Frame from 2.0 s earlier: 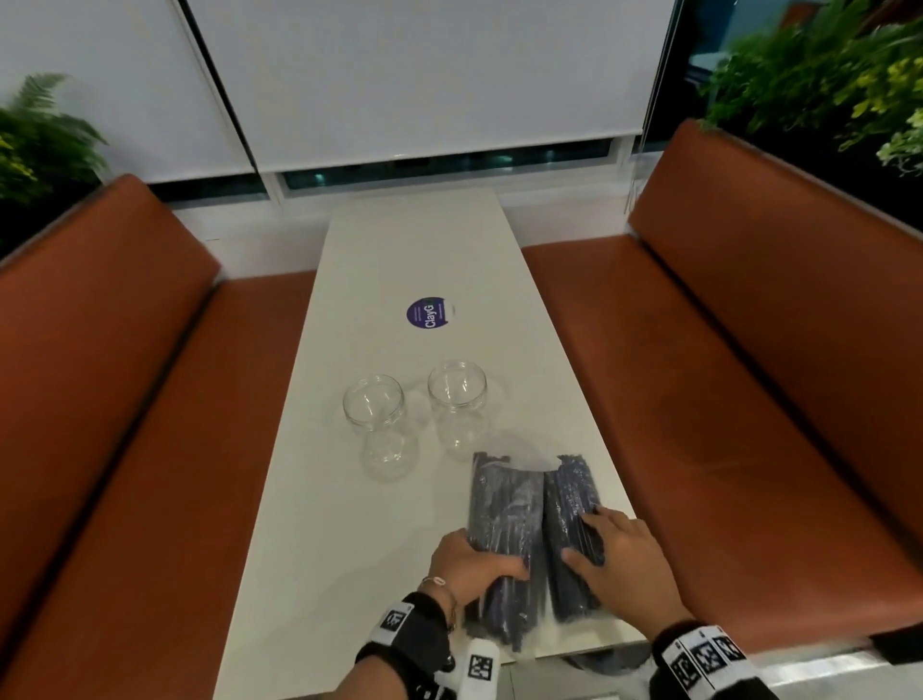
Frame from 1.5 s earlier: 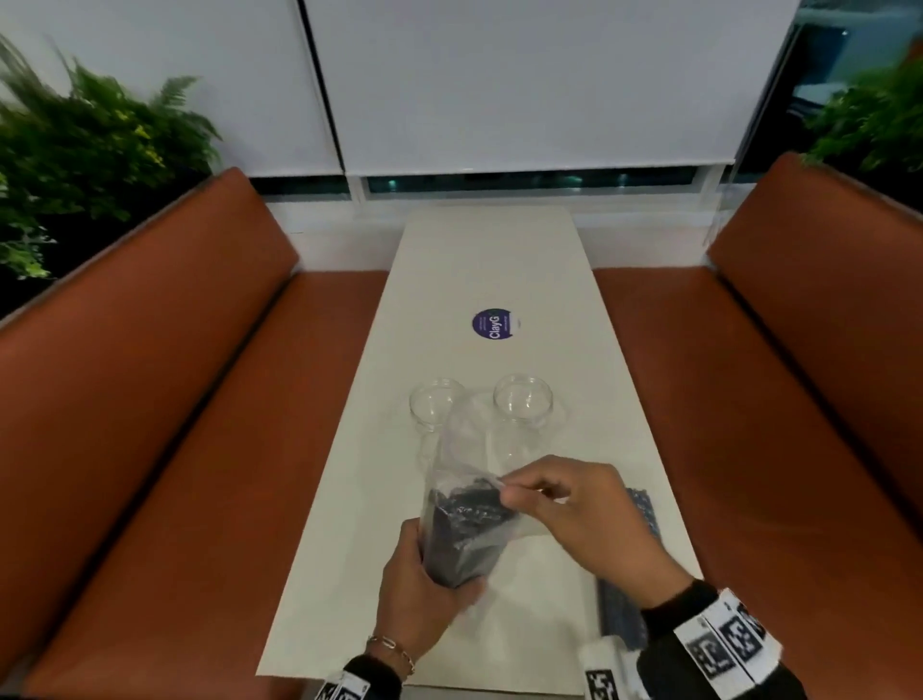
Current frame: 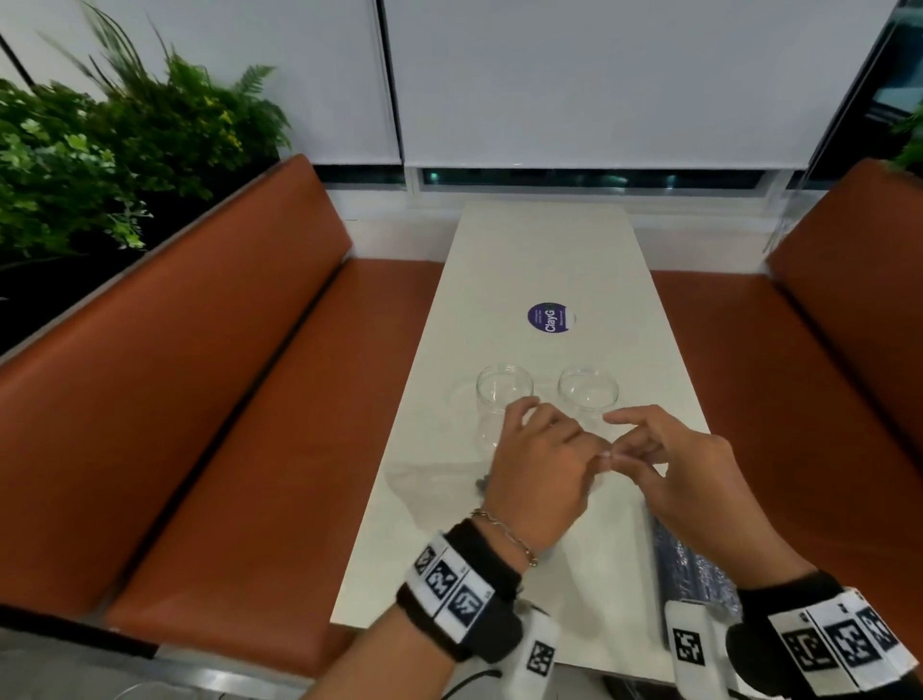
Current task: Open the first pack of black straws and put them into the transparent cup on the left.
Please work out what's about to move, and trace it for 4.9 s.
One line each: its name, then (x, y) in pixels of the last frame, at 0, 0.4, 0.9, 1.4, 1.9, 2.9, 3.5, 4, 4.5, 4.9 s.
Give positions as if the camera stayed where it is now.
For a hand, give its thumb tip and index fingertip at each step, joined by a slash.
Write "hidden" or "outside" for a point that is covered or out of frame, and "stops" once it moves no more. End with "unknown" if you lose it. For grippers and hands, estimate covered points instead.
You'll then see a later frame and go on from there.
bundle of thick black straws: (490, 491) (545, 503) (548, 499) (566, 494) (552, 494) (456, 366) (473, 371) (500, 381) (494, 386) (490, 391)
wide clear plastic wrapper: (450, 491) (552, 490) (540, 498) (551, 493) (541, 510) (426, 343) (396, 290) (425, 293) (454, 297) (462, 313)
left hand: (600, 465)/(600, 464) (504, 450)/(507, 440) (556, 578)/(536, 464) (600, 555)/(560, 467) (582, 547)/(559, 521) (434, 403)/(424, 374) (445, 374)/(445, 346) (469, 371)/(478, 351) (550, 336)/(559, 306) (457, 271)/(417, 308)
right hand: (608, 466)/(603, 423) (638, 461)/(635, 425) (559, 570)/(561, 474) (548, 520)/(551, 483) (544, 592)/(535, 527) (492, 394)/(511, 302) (485, 415)/(494, 367) (472, 419)/(487, 381) (487, 419)/(492, 414) (480, 416)/(489, 383)

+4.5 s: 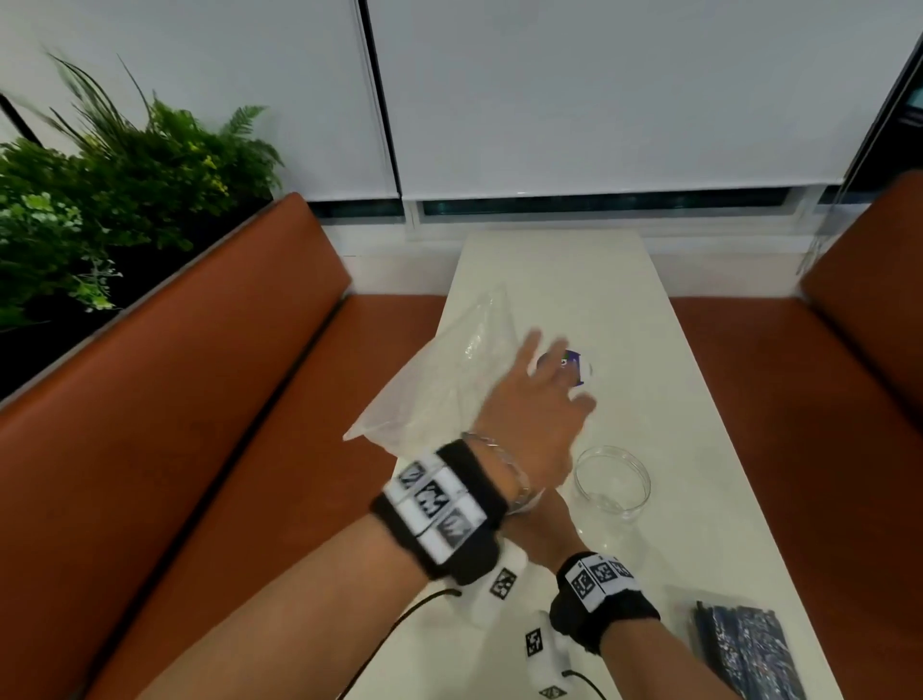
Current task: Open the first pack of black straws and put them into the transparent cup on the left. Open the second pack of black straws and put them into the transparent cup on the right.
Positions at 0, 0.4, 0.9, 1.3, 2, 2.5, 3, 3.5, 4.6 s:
wide clear plastic wrapper: (440, 382) (447, 410) (402, 497) outside outside outside outside stops
bundle of thin black straws: (751, 657) (751, 657) (751, 657) (751, 657) (751, 657) (751, 657) (751, 657) (751, 657) (720, 637)
narrow clear plastic wrapper: (750, 652) (750, 652) (750, 652) (750, 652) (750, 652) (750, 652) (750, 652) (750, 652) (710, 570)
left hand: (562, 432)/(572, 389) (438, 361)/(389, 408) (299, 421)/(308, 487) (310, 615)/(324, 646) (411, 669)/(376, 620) outside/(436, 686) outside/(454, 629) outside/(480, 596) outside/(774, 644)
right hand: (489, 521)/(495, 517) (478, 527)/(489, 479) (555, 577)/(533, 431) (599, 660)/(608, 671) (596, 616)/(602, 617) outside/(615, 671) outside/(580, 620) outside/(652, 594) (831, 642)/(789, 603)

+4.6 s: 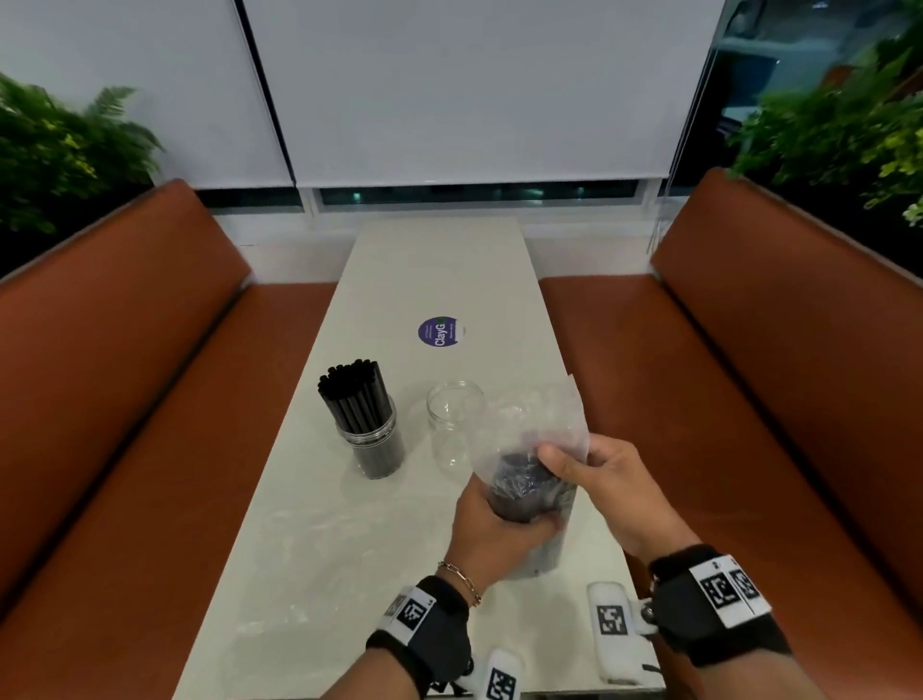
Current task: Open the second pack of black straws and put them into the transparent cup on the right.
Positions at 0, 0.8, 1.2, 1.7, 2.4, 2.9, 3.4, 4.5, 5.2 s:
bundle of thin black straws: (528, 502) (545, 512) (543, 508) (536, 510) (429, 426) (419, 418) (446, 396) stops
narrow clear plastic wrapper: (531, 462) (547, 505) (543, 514) (533, 536) (432, 420) (421, 400) (437, 309) (372, 345) (346, 537)
left hand: (554, 525)/(536, 480) (558, 589)/(519, 500) (576, 541)/(534, 479) (551, 566)/(523, 531) (448, 473)/(428, 441) (436, 433)/(410, 430) (434, 362)/(420, 305) (270, 374)/(276, 348) (244, 515)/(248, 560)
right hand: (544, 453)/(531, 441) (504, 570)/(513, 519) (505, 558)/(509, 531) (566, 603)/(562, 479) (485, 443)/(462, 336) (444, 451)/(429, 373) (440, 448)/(446, 401) (496, 338)/(439, 367) (429, 487)/(434, 504)

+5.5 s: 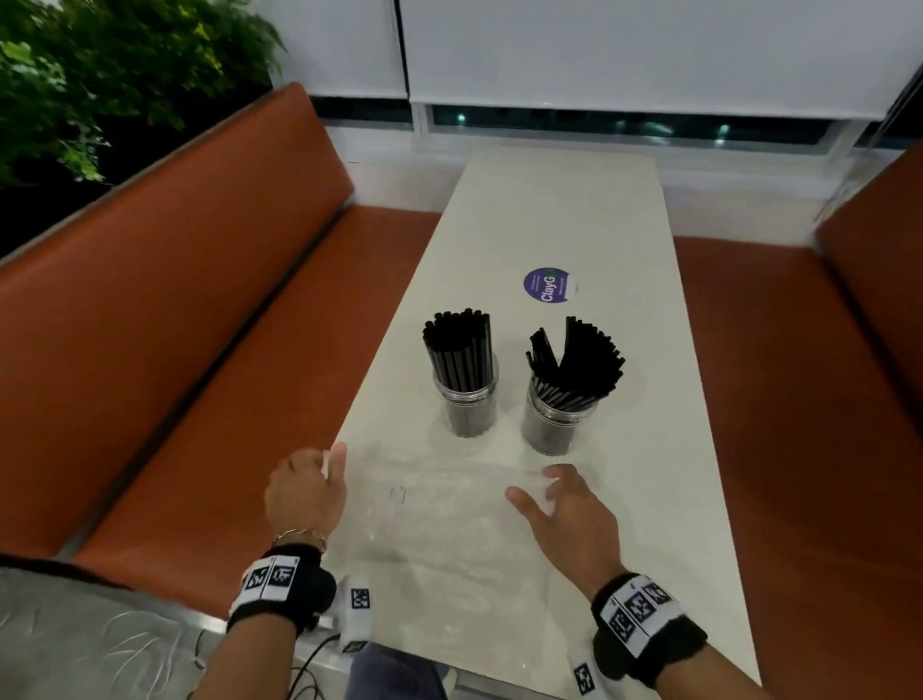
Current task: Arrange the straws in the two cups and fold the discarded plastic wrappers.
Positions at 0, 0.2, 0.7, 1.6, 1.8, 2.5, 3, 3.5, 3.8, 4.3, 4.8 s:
bundle of thick black straws: (463, 368) (463, 368) (463, 368) (463, 368) (463, 368) (463, 368) (449, 336) (447, 341) (449, 340) (470, 362) (470, 362)
wide clear plastic wrapper: (447, 595) (447, 595) (447, 595) (447, 595) (447, 595) (447, 595) (447, 595) (447, 595) (447, 595) (447, 595) (448, 574)
bundle of thin black straws: (567, 384) (567, 384) (570, 363) (552, 353) (549, 354) (572, 374) stops
narrow clear plastic wrapper: (440, 505) (358, 457) (358, 457) (358, 457) (358, 457) (358, 457) (358, 457) (358, 457) (358, 457) (358, 457) (459, 523)
left hand: (347, 440)/(323, 470) (395, 435)/(394, 425) (585, 429)/(552, 357) (592, 419)/(540, 368) (597, 411)/(546, 368) (476, 372)/(454, 347) (502, 393)/(458, 356) (501, 398)/(453, 352) (503, 399)/(457, 352) (393, 448)/(337, 421) (406, 531)/(359, 517)
right hand: (514, 485)/(547, 472) (558, 457)/(635, 397) (539, 387)/(592, 292) (544, 337)/(541, 315) (538, 340)/(544, 321) (396, 352)/(430, 284) (430, 335)/(441, 311) (425, 340)/(435, 313) (418, 346)/(432, 304) (493, 448)/(504, 439) (517, 548)/(553, 527)

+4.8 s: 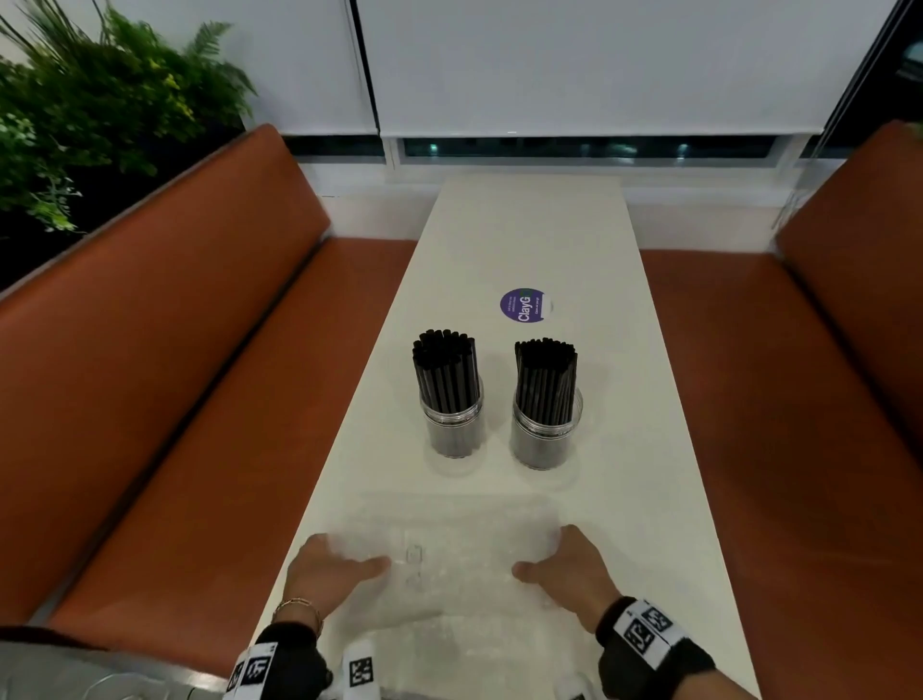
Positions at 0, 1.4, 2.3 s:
wide clear plastic wrapper: (440, 606) (495, 697) outside
narrow clear plastic wrapper: (447, 551) (531, 633) (489, 667)
left hand: (394, 564)/(346, 553) (482, 695)/(484, 668) (458, 586)/(489, 610)
right hand: (507, 573)/(543, 547) (613, 496)/(586, 477) (542, 637)/(515, 618)

